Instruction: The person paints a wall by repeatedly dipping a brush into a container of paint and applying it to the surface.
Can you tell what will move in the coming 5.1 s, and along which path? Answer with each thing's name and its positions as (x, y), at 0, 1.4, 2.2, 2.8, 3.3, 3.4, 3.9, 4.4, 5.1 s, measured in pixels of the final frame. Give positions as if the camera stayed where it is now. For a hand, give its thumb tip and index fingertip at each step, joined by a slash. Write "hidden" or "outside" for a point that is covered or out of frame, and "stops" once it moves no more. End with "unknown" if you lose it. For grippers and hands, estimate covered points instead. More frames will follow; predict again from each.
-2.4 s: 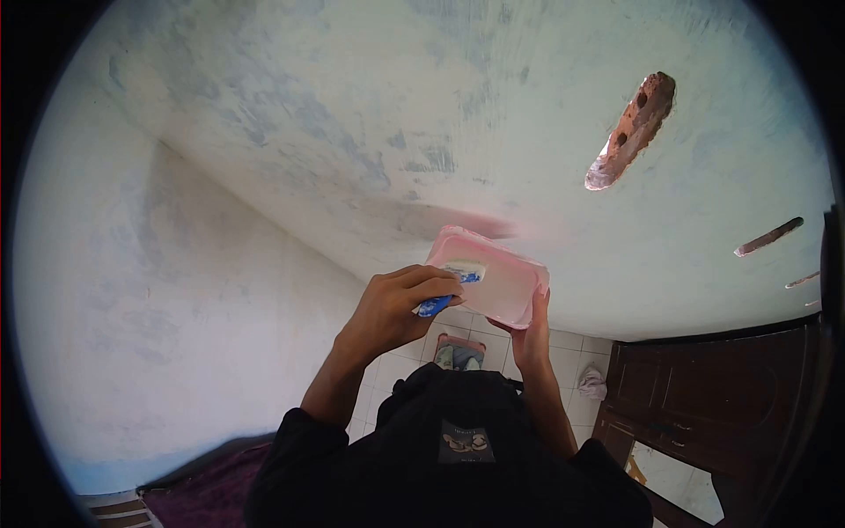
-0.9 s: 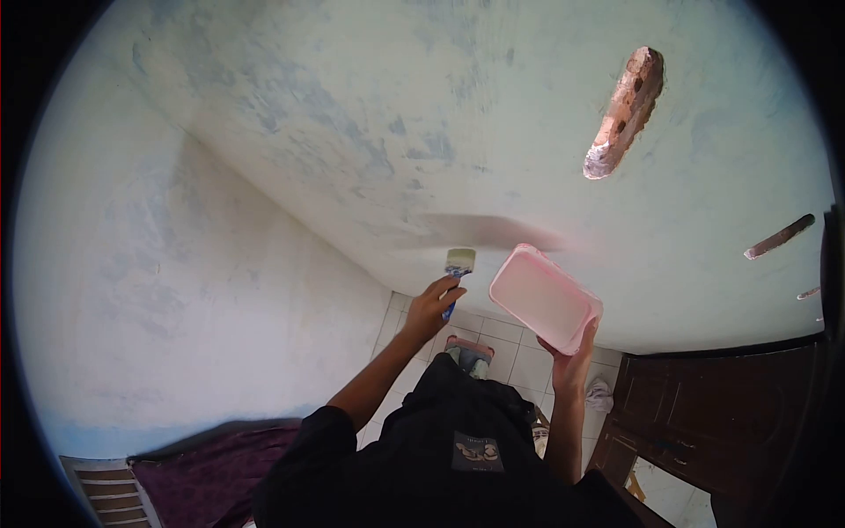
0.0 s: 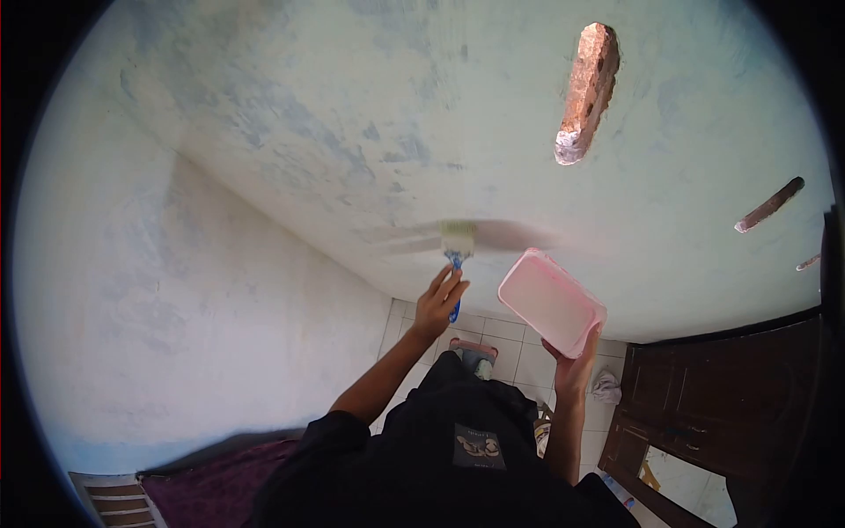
blue-handled paintbrush: (457, 265) (347, 195) (363, 199) (442, 281) (339, 112) (391, 125) (439, 207) hidden (459, 276)
pink plastic paint container: (551, 302) (535, 297) (534, 296) (543, 297) (545, 305) (547, 307) (557, 300) (531, 303) (520, 301)
left hand: (456, 291)/(465, 282) (348, 208)/(354, 196) (355, 219)/(365, 204) (441, 300)/(451, 289) (348, 168)/(375, 123) (389, 173)/(414, 141) (431, 223)/(446, 207) unknown
right hand: (602, 326)/(584, 307) (590, 315)/(570, 298) (589, 313)/(568, 295) (598, 317)/(578, 298) (599, 326)/(580, 307) (600, 329)/(581, 311) (606, 325)/(593, 306) (585, 326)/(571, 302) (579, 311)/(565, 290)

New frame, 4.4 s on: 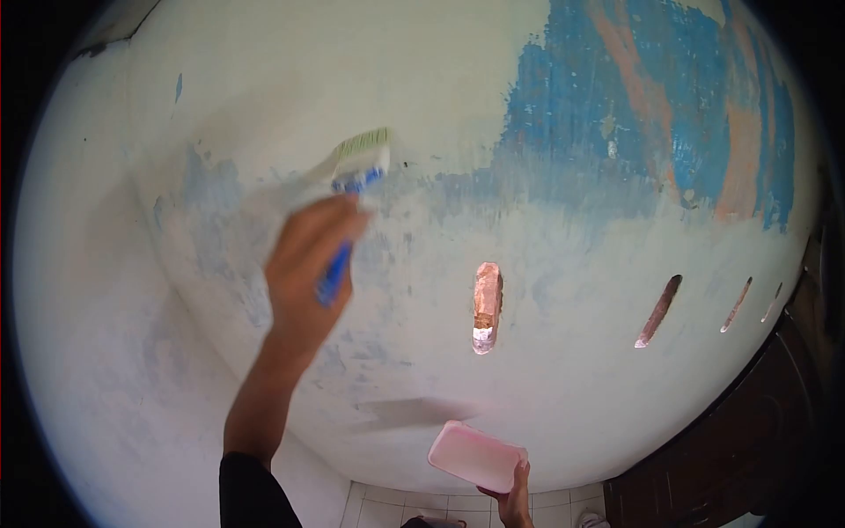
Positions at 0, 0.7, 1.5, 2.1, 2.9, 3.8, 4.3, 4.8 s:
blue-handled paintbrush: (350, 206) (413, 434) (430, 441) (440, 434) (384, 295) (359, 258) (427, 424) (347, 255)
pink plastic paint container: (477, 457) (466, 456) (450, 458) (468, 447) (476, 448) (488, 450) (493, 450) (483, 453)
left hand: (339, 237)/(364, 212) (404, 443)/(402, 437) (438, 440)/(435, 435) (441, 443)/(446, 435) (388, 312)/(400, 305) (361, 261)/(373, 252) (424, 431)/(432, 426) (350, 253)/(360, 240)
right hand: (524, 462)/(512, 451) (515, 452)/(503, 442) (490, 451)/(480, 442) (508, 446)/(496, 438) (521, 455)/(512, 446) (536, 456)/(520, 448) (534, 457)/(526, 449) (527, 459)/(517, 450)

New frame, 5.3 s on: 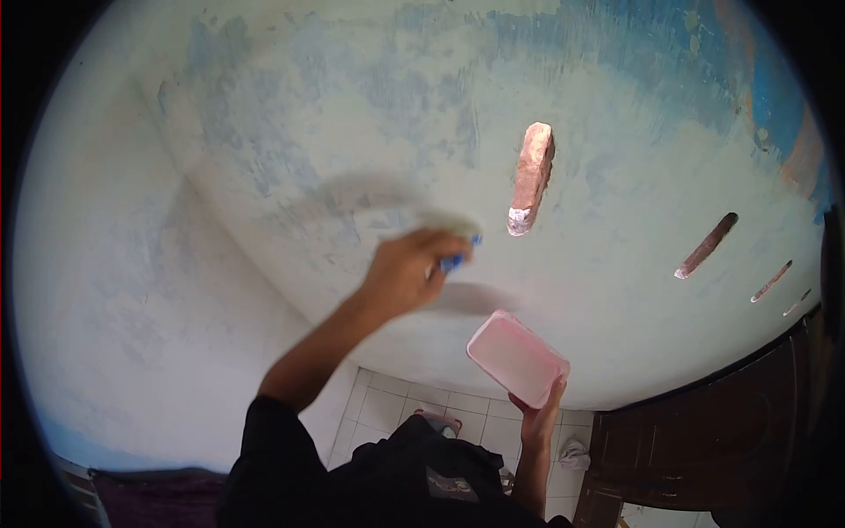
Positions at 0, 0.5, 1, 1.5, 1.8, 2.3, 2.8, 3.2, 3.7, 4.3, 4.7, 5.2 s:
blue-handled paintbrush: (457, 247) (494, 236) (427, 135) (431, 304) (428, 327) (449, 336) (472, 351) (473, 336) (453, 250) (444, 334) (412, 269) (434, 321)
pink plastic paint container: (518, 359) (510, 363) (502, 354) (480, 348) (469, 346) (464, 354) (475, 354) (489, 353) (503, 362) (524, 364) (510, 359) (508, 359)
left hand: (441, 261)/(464, 248) (488, 271)/(507, 267) (433, 151)/(451, 137) (433, 318)/(438, 311) (430, 335)/(430, 324) (459, 336)/(454, 328) (473, 361)/(477, 351) (469, 353)/(480, 344) (449, 262)/(462, 250) (442, 357)/(452, 349) (403, 280)/(419, 273) (430, 343)/(439, 336)
right hand: (561, 377)/(552, 364) (558, 381)/(543, 366) (555, 370)/(536, 355) (534, 357)/(516, 345) (518, 348)/(502, 338) (508, 348)/(493, 340) (521, 350)/(505, 345) (534, 353)/(519, 345) (553, 371)/(535, 360) (566, 380)/(554, 369) (556, 373)/(541, 361) (554, 372)/(540, 361)

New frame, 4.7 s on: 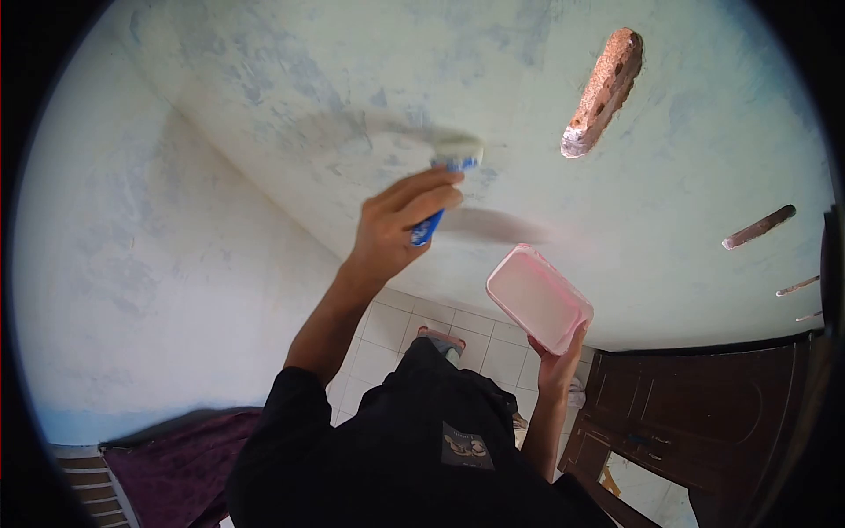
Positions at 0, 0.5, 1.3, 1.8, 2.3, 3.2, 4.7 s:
blue-handled paintbrush: (444, 186) (457, 246) (451, 241) (429, 210) (444, 262) (480, 234) (578, 35)
left hand: (430, 199)/(454, 192) (450, 271)/(462, 264) (445, 268)/(454, 263) (415, 229)/(435, 224) (432, 278)/(445, 271) (465, 257)/(488, 246) (564, 75)/(606, 67)

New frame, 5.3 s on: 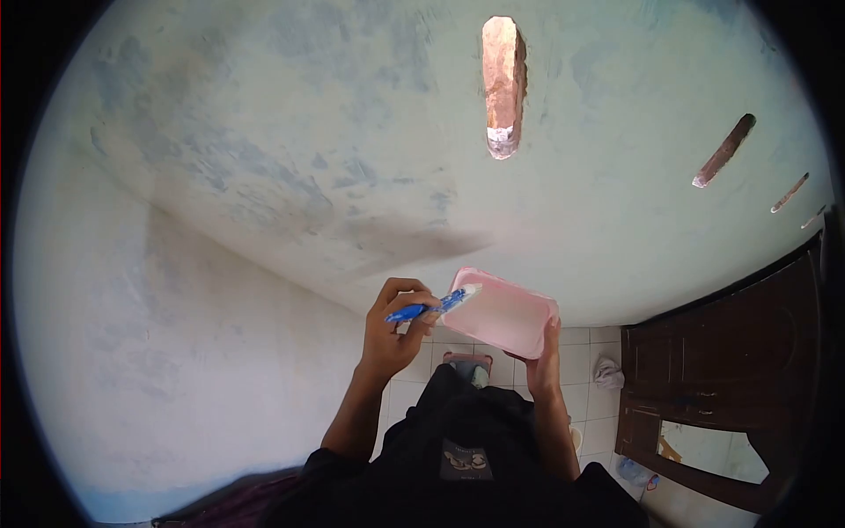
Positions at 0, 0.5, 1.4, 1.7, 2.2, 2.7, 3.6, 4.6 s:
blue-handled paintbrush: (436, 305) (456, 313) (463, 315) (460, 311) (451, 112) outside (445, 152) (445, 227)
pink plastic paint container: (499, 313) (479, 320) (480, 309) (480, 303) (492, 291) (521, 298) (551, 303) (556, 306)
left hand: (430, 311)/(436, 302) (459, 314)/(459, 312) (459, 325)/(468, 311) (456, 321)/(466, 310) (432, 126)/(463, 98) outside (452, 180)/(467, 150) (455, 243)/(460, 231)
right hand: (552, 320)/(541, 305) (530, 317)/(521, 302) (534, 307)/(520, 294) (535, 305)/(520, 292) (553, 300)/(536, 287) (580, 311)/(559, 296) (599, 321)/(588, 306) (604, 326)/(593, 312)

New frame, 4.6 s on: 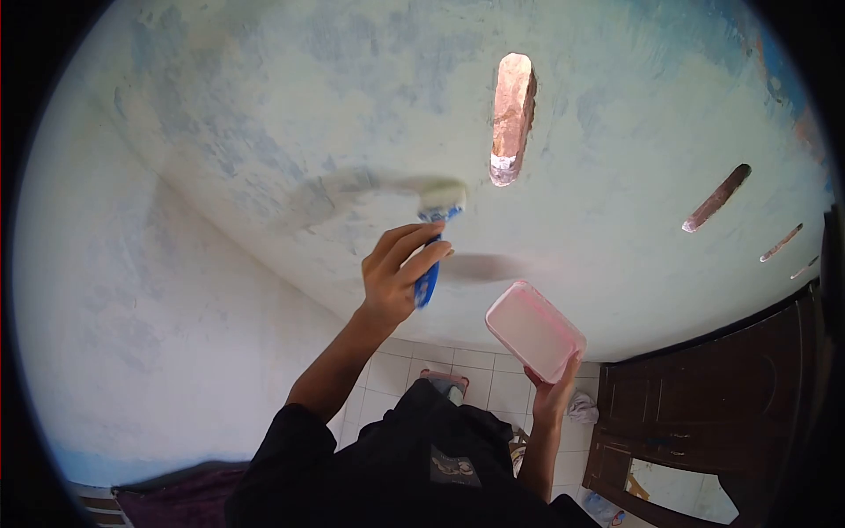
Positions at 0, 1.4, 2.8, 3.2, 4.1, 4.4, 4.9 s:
blue-handled paintbrush: (434, 238) (462, 270) (507, 68) outside (554, 117) (530, 265) (484, 303)
pink plastic paint container: (533, 330) (536, 333) (530, 331) (533, 333) (531, 331) (517, 328) (491, 324)
left hand: (442, 253)/(448, 243) (454, 292)/(471, 278) (505, 106)/(532, 97) outside (539, 139)/(580, 144) (521, 277)/(543, 268) (489, 310)/(489, 302)
right hand: (577, 354)/(569, 341) (577, 357)/(570, 343) (571, 359)/(565, 345) (577, 360)/(569, 345) (574, 357)/(566, 342) (568, 348)/(557, 330) (536, 328)/(527, 312)

